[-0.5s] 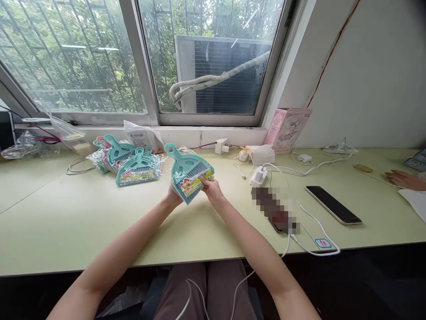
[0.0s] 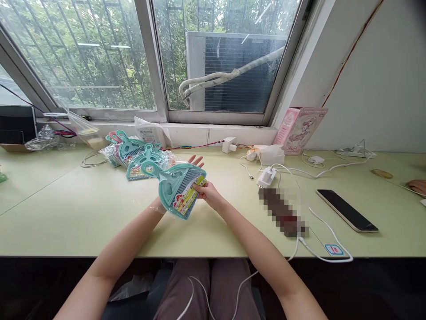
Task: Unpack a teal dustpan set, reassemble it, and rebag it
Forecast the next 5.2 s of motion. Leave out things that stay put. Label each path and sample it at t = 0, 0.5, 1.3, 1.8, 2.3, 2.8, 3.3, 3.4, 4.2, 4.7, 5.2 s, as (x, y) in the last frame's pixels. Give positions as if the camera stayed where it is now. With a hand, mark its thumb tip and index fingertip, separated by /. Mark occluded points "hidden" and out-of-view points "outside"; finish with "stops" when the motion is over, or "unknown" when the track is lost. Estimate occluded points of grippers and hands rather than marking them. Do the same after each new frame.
teal dustpan and brush set: (180, 188) (197, 171) (210, 166) (206, 165) (207, 164) (195, 172) (206, 163) (206, 164) stops
clear plastic bag: (170, 191) (188, 178) (212, 162) (207, 164) (207, 164) (196, 166) (206, 165) (206, 166) stops
right hand: (192, 185)/(193, 183) (207, 174)/(208, 172) (225, 166)/(220, 169) (217, 170)/(216, 167) (216, 171)/(219, 166) (207, 175)/(209, 171) (213, 172)/(216, 167) stops

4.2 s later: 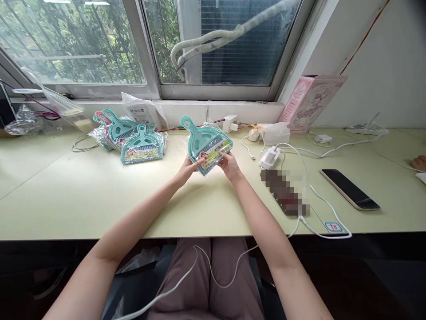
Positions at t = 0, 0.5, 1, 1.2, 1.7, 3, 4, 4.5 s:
teal dustpan and brush set: (208, 147) (207, 147) (206, 148) (206, 148) (205, 148) (186, 147) (198, 149) (199, 150)
clear plastic bag: (208, 149) (207, 150) (206, 151) (206, 151) (205, 151) (185, 153) (195, 152) (197, 154)
left hand: (204, 159)/(202, 150) (204, 161)/(200, 153) (204, 161)/(201, 154) (204, 162)/(201, 154) (204, 162)/(200, 154) (181, 155)/(180, 151) (190, 161)/(192, 155) (191, 164)/(192, 157)

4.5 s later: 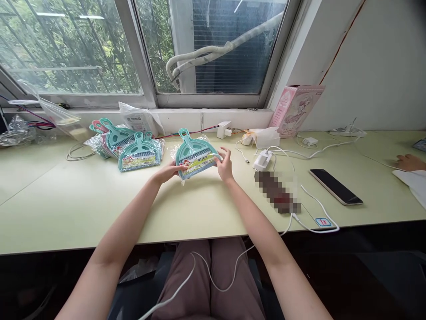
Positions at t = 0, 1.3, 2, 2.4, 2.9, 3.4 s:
teal dustpan and brush set: (196, 156) (199, 151) (205, 152) (202, 152) stops
clear plastic bag: (194, 159) (197, 153) (204, 155) (201, 155) stops
left hand: (188, 168)/(189, 162) (189, 158)/(184, 149) unknown

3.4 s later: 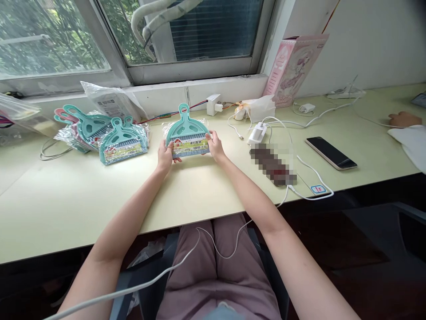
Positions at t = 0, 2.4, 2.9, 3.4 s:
teal dustpan and brush set: (188, 136) (227, 128) stops
clear plastic bag: (186, 139) (227, 130) stops
left hand: (176, 141)/(173, 143) (125, 152)/(109, 148) (120, 152)/(110, 154) unknown
right hand: (204, 131)/(204, 132) (222, 135)/(234, 127) (214, 138)/(215, 131) (209, 144)/(205, 140)

